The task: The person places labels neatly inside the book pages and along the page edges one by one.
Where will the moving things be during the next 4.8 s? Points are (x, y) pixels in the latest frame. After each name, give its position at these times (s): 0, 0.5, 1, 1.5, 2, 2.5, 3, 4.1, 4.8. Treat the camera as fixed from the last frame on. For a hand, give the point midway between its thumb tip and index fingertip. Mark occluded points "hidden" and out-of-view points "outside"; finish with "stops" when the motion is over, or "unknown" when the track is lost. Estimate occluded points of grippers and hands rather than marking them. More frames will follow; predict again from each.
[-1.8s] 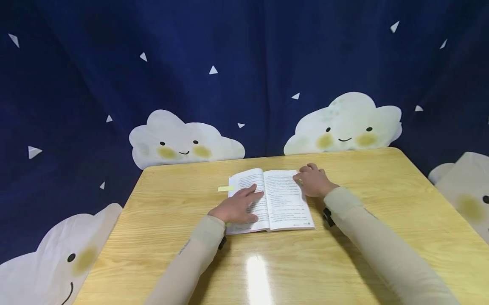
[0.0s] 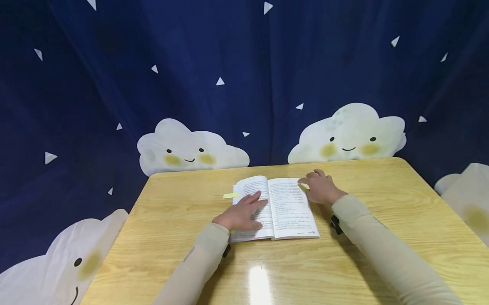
right hand: (304, 186) (306, 189) (324, 184) (343, 190) (339, 195) (334, 198) stops

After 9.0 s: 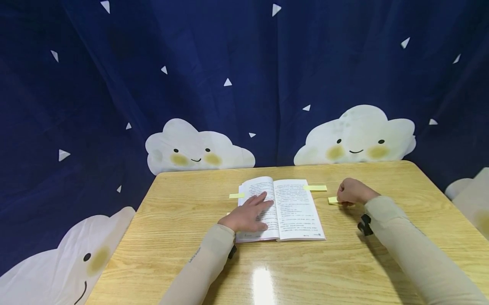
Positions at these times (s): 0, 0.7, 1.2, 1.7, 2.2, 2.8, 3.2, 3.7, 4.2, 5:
yellow sticky label: (335, 199) (333, 201) (329, 197) (326, 196) (318, 195) (311, 198) stops
right hand: (343, 200) (339, 200) (334, 196) (330, 195) (322, 194) (315, 197) stops

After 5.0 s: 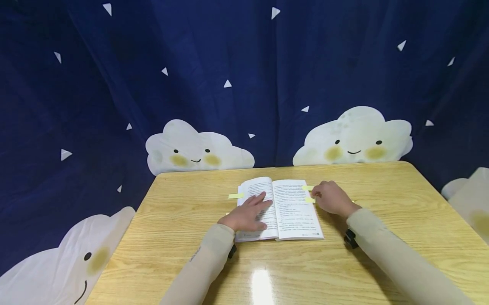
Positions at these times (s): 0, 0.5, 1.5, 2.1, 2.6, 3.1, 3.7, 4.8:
right hand: (315, 197) (309, 202) (312, 202) (315, 203) (328, 185) (342, 187) (339, 200) (346, 201)

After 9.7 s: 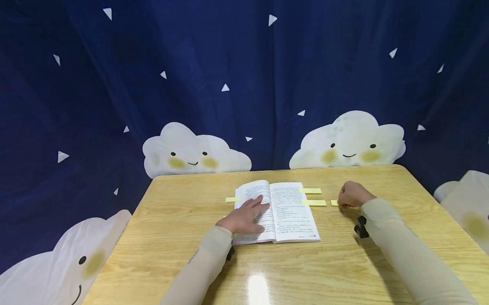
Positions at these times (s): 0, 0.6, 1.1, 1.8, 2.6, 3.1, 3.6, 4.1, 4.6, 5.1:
yellow sticky label: hidden hidden (335, 202) (336, 202) (325, 210) (314, 227) (313, 230) stops
right hand: (348, 202) (347, 202) (346, 202) (346, 203) (329, 210) (317, 225) (317, 230) (318, 231) (319, 230) (319, 225)

